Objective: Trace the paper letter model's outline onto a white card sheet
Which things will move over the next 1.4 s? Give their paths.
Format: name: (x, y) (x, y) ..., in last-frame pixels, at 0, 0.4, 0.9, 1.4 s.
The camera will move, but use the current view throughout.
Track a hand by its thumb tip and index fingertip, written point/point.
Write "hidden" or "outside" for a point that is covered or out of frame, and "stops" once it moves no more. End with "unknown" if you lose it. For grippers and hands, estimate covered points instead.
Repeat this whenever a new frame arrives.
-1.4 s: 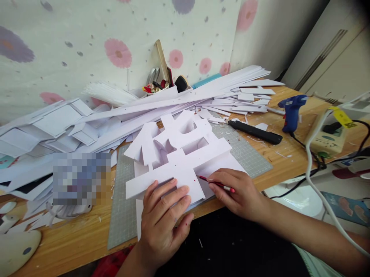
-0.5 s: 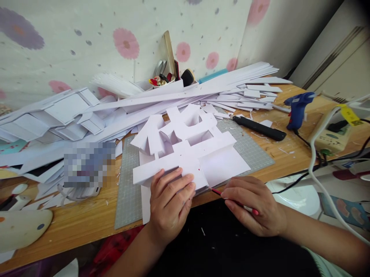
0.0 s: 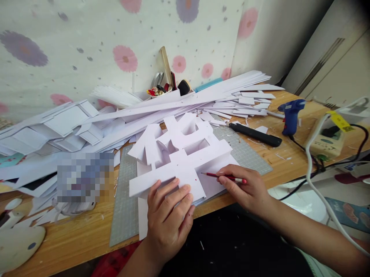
red pen: (225, 178) (218, 178) (227, 171) (249, 155)
left hand: (188, 204)/(195, 200) (191, 201)/(196, 194) (197, 203)/(197, 195) (197, 196)/(193, 184)
right hand: (221, 178)/(217, 177) (214, 179)/(210, 180) (223, 170)/(221, 172) (244, 152)/(242, 157)

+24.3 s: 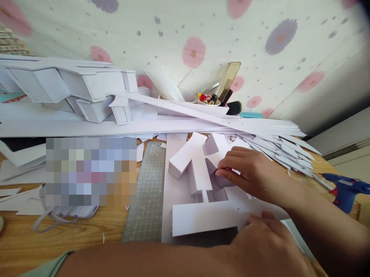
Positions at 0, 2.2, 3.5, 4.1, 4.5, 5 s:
red pen: (228, 169) (220, 170) (221, 170) (221, 172) stops

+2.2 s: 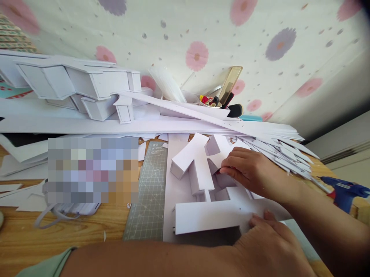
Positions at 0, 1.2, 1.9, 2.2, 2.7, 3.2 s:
left hand: (277, 238)/(272, 228) (289, 252)/(275, 240) unknown
right hand: (223, 169)/(224, 174) (226, 164)/(226, 170) (222, 169)/(227, 178) (223, 170)/(226, 177) (225, 169)/(225, 174) (227, 175)/(231, 184)

